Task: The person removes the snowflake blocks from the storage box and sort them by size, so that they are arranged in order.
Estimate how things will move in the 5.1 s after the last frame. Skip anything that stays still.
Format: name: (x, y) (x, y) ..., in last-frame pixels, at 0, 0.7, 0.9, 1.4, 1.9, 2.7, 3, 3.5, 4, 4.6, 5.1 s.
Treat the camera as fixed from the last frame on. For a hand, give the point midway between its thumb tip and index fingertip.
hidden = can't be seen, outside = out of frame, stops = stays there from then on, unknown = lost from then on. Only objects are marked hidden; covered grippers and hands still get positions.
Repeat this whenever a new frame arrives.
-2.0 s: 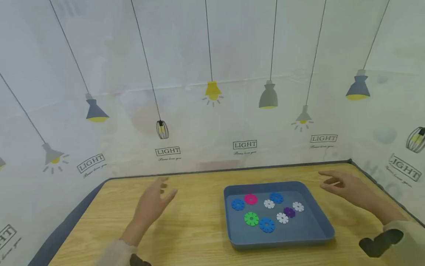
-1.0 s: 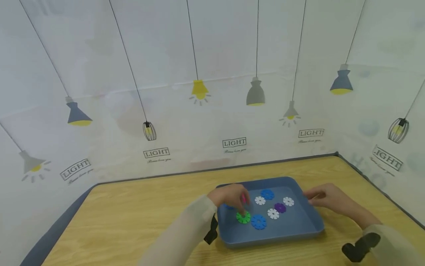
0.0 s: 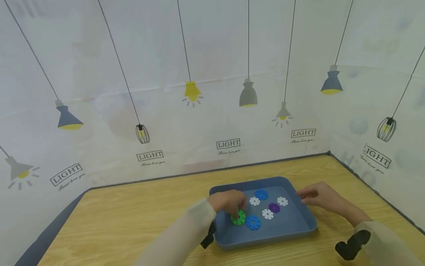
green snowflake block: (238, 217) (199, 208) (193, 215) stops
blue snowflake block: (253, 222) (253, 222) (253, 222) (253, 222) (253, 222) (253, 222) (253, 222) (253, 222) (254, 223) (254, 223) (241, 212)
left hand: (238, 210) (201, 201) (195, 206) (195, 210) (193, 211) (222, 192) (235, 192) (252, 210) (252, 217) (252, 215) (241, 205)

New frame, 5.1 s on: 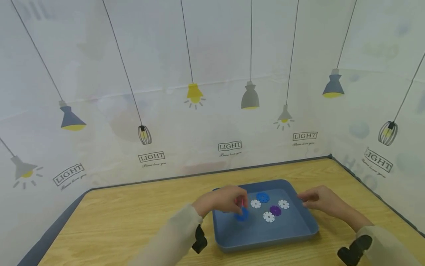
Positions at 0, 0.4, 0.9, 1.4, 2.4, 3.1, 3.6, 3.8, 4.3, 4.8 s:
blue snowflake block: (242, 214) (209, 206) (177, 216) (176, 223) stops
left hand: (242, 207) (212, 198) (180, 207) (178, 213) (178, 216) (180, 213) (216, 193) (227, 194) (229, 199) (227, 202)

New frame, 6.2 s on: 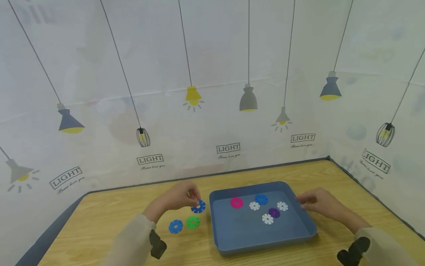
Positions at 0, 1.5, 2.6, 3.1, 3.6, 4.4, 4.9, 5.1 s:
blue snowflake block: (199, 207) (158, 231) stops
left hand: (200, 199) (160, 222) (231, 194) (239, 195) (238, 199) stops

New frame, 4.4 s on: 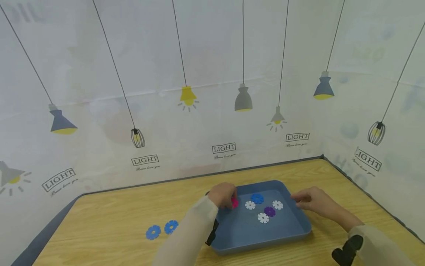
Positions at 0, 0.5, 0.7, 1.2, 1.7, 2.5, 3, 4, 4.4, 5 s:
pink snowflake block: (234, 202) (234, 203) (233, 203) (231, 202) (225, 204) (165, 216) (135, 235) stops
left hand: (232, 201) (232, 201) (232, 201) (229, 201) (226, 199) (170, 207) (140, 226) (144, 221) (184, 202) (243, 191)

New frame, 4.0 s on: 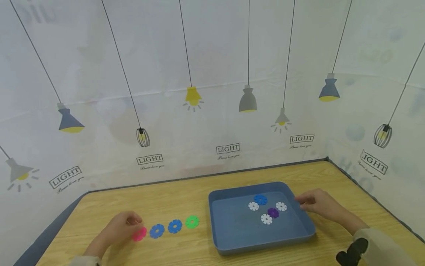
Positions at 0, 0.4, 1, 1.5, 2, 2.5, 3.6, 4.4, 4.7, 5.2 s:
blue snowflake block: (260, 199) (260, 199) (260, 199) (260, 199) (261, 199) (261, 199) (263, 200) (236, 195) (195, 203) (144, 223)
left hand: (148, 220) (188, 201) (246, 192) (260, 193) (260, 195) (261, 197) (260, 198) (237, 190) (199, 196) (150, 216)

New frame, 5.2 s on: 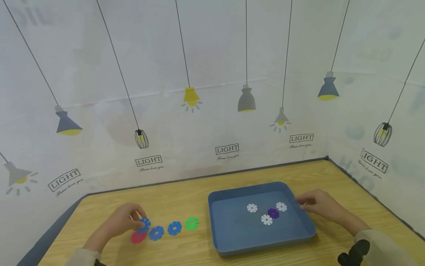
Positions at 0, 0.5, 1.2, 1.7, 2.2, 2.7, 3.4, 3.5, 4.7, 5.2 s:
blue snowflake block: (143, 225) (124, 237) (120, 239) stops
left hand: (150, 218) (130, 228) (127, 229) (126, 230) (139, 218) (207, 199) (251, 193) (253, 195) (252, 204) (252, 202)

